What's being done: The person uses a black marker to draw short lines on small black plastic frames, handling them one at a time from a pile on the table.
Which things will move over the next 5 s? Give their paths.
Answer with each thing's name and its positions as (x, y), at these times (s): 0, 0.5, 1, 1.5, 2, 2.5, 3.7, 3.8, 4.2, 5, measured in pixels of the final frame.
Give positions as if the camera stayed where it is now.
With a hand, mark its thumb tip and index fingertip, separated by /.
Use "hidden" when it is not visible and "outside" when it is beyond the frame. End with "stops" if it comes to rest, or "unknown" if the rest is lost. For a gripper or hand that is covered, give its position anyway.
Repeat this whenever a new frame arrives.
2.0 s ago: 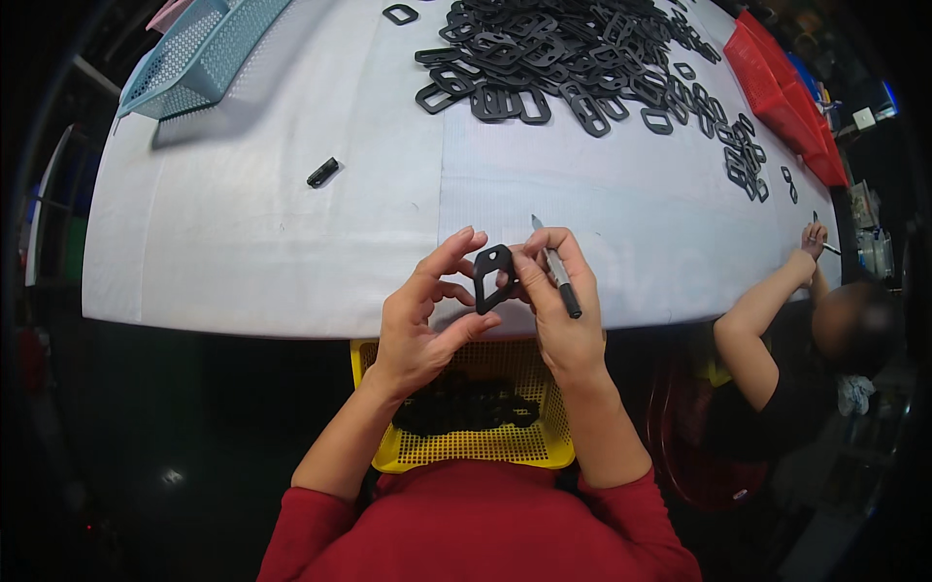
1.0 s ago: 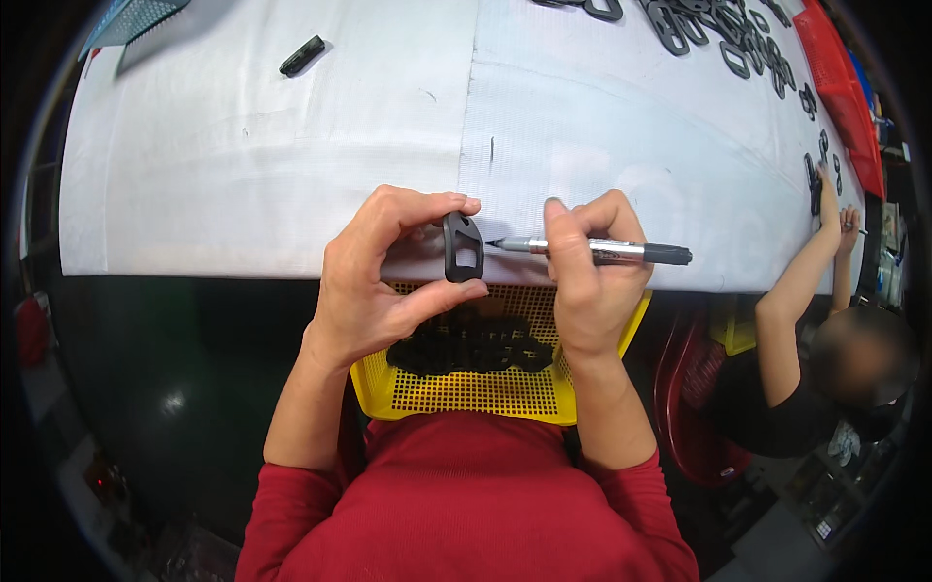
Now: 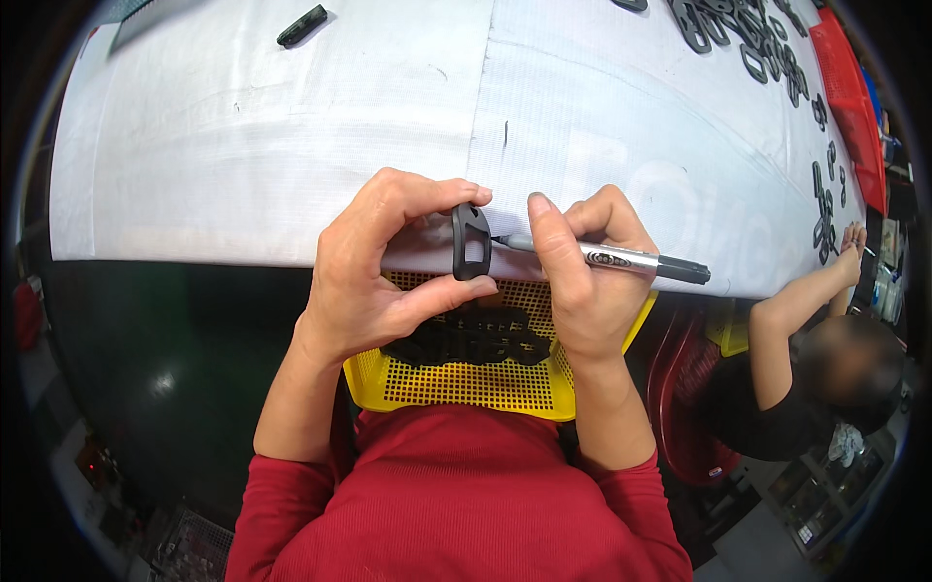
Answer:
black and silver marker: (603, 256) (602, 257) (641, 245) (624, 229) (623, 243) (604, 233) (633, 241) (637, 224) (632, 238) (593, 232)
small black plastic frame: (470, 242) (473, 243) (469, 249) (495, 226) (466, 236) (469, 235) (490, 231) (492, 214) (464, 221) (466, 250)
left hand: (486, 282)/(472, 196) (487, 283)/(473, 197) (474, 318)/(490, 194) (512, 304)/(498, 154) (490, 286)/(472, 183) (494, 287)/(473, 178) (490, 263)/(506, 174) (505, 271)/(494, 151) (483, 273)/(460, 153) (480, 285)/(473, 210)
right hand: (535, 207)/(563, 245) (534, 207)/(563, 246) (566, 220)/(575, 189) (546, 202)/(537, 162) (556, 201)/(569, 227) (527, 191)/(554, 233) (529, 220)/(562, 177) (545, 212)/(569, 169) (568, 198)/(565, 173) (515, 201)/(539, 238)

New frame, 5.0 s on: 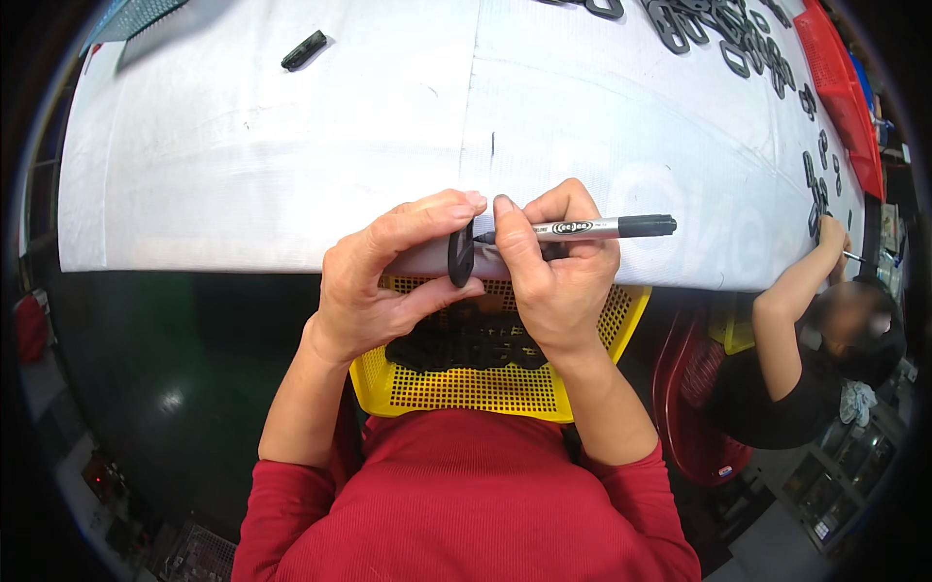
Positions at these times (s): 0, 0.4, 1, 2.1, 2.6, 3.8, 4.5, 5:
black and silver marker: (578, 230) (579, 230) (611, 241) (609, 230) (597, 248) (709, 210) (682, 201) (564, 202)
small black plastic frame: (460, 252) (463, 253) (487, 267) (475, 241) (476, 264) hidden hidden hidden
small black plastic frame: hidden hidden hidden hidden hidden outside outside (533, 140)
left hand: (476, 286)/(465, 215) (477, 286)/(467, 217) (473, 311)/(497, 174) (488, 277)/(491, 193) (494, 283)/(503, 213) (517, 239)/(515, 175) outside (496, 139)/(496, 105)
right hand: (503, 206)/(528, 238) (501, 205)/(530, 239) (545, 226)/(548, 195) (535, 198)/(561, 227) (519, 222)/(546, 248) (682, 169)/(685, 198) (653, 150)/(656, 137) (551, 191)/(549, 163)

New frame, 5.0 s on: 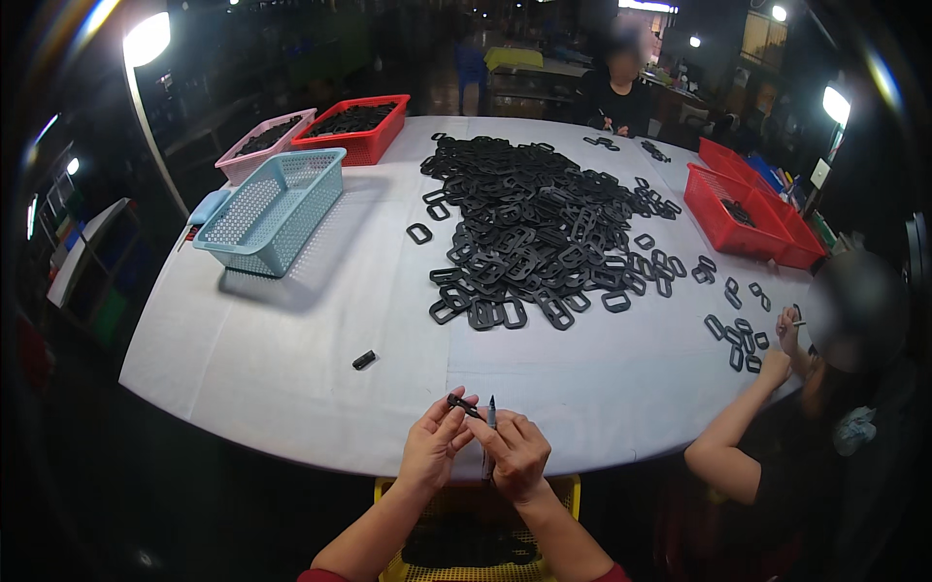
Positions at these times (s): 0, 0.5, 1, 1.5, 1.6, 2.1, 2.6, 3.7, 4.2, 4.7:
black and silver marker: (491, 434) (523, 445) (514, 442) (523, 444) (522, 444) (523, 447) (524, 451) (514, 451) (512, 451) hidden
small black plastic frame: (465, 406) (439, 442) (443, 455) (447, 454) (447, 455) (446, 451) (447, 455) (441, 450) stops
left hand: (459, 409)/(462, 391) (447, 463)/(433, 419) (449, 483)/(435, 442) (459, 469)/(453, 433) (460, 468)/(454, 433) (456, 465)/(448, 429) (456, 472)/(448, 434) (455, 482)/(443, 437) stops
right hand: (485, 430)/(478, 416) (490, 435)/(495, 426) (479, 439)/(490, 445) (495, 434)/(504, 431) (493, 434)/(502, 431) (495, 439)/(502, 437) (497, 448)/(501, 446) (478, 438)/(494, 453) (478, 438)/(493, 454) unknown

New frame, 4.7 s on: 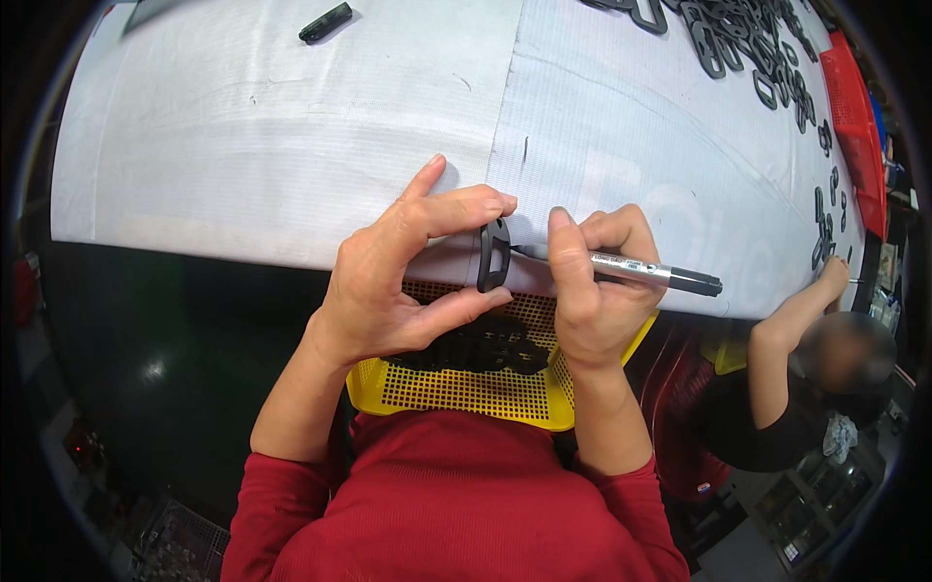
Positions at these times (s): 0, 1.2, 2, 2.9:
black and silver marker: hidden (650, 262) (618, 258) (642, 281)
small black plastic frame: (494, 255) (490, 244) (487, 250) (520, 262)
left hand: (490, 294)/(492, 212) (502, 294)/(498, 184) (502, 303)/(498, 194) (522, 296)/(556, 218)

